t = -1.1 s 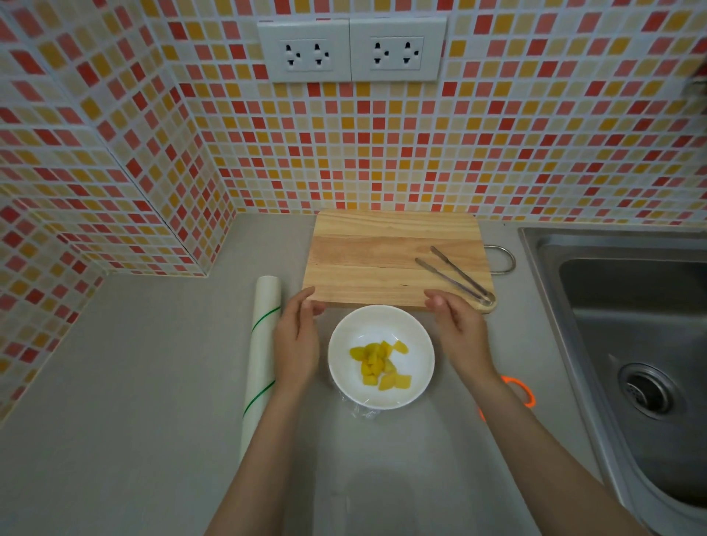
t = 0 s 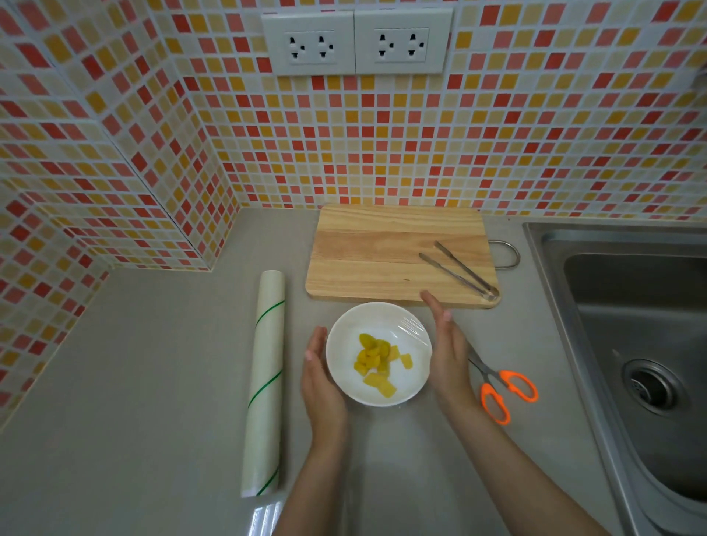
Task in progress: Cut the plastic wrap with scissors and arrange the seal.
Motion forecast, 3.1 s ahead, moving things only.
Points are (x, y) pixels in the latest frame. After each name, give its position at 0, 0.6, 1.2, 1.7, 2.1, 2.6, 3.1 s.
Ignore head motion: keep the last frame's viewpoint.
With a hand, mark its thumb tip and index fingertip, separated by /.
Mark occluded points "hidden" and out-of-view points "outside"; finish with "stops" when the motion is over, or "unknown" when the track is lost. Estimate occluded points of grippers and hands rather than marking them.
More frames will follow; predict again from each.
left hand: (311, 342)/(327, 326) (323, 337)/(334, 318) (316, 335)/(339, 315) (304, 321)/(335, 306) (314, 303)/(355, 296) (325, 301)/(360, 296) (335, 304)/(352, 295)
right hand: (443, 309)/(420, 292) (436, 304)/(401, 294) (435, 339)/(432, 317) (448, 306)/(430, 288) (435, 295)/(397, 292) (438, 299)/(401, 291) (431, 299)/(401, 291)

